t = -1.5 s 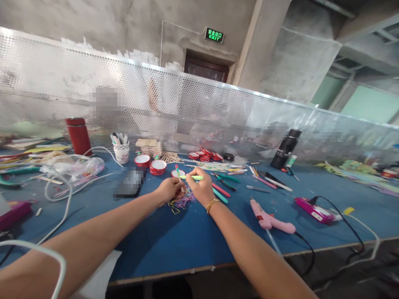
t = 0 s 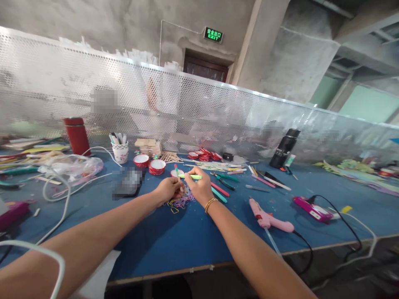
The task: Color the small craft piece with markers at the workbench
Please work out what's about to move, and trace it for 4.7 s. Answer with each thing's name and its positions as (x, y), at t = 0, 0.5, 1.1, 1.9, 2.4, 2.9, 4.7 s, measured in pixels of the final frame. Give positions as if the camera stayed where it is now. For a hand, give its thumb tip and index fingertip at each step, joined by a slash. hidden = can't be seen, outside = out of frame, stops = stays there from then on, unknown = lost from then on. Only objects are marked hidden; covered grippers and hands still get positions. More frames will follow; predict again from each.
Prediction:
right hand: (188, 174)/(190, 178) (189, 173)/(190, 178) (189, 173)/(190, 178) (189, 172)/(191, 177) (188, 173)/(190, 177) (189, 172)/(190, 177) (190, 170)/(183, 171)

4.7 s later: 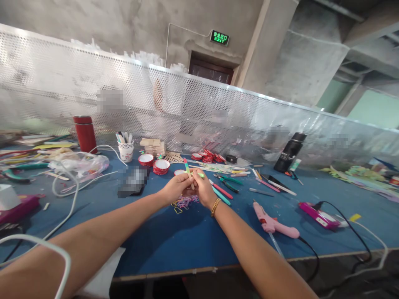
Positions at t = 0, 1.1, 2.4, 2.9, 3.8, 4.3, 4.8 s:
right hand: (195, 170)/(188, 172) (201, 170)/(200, 176) stops

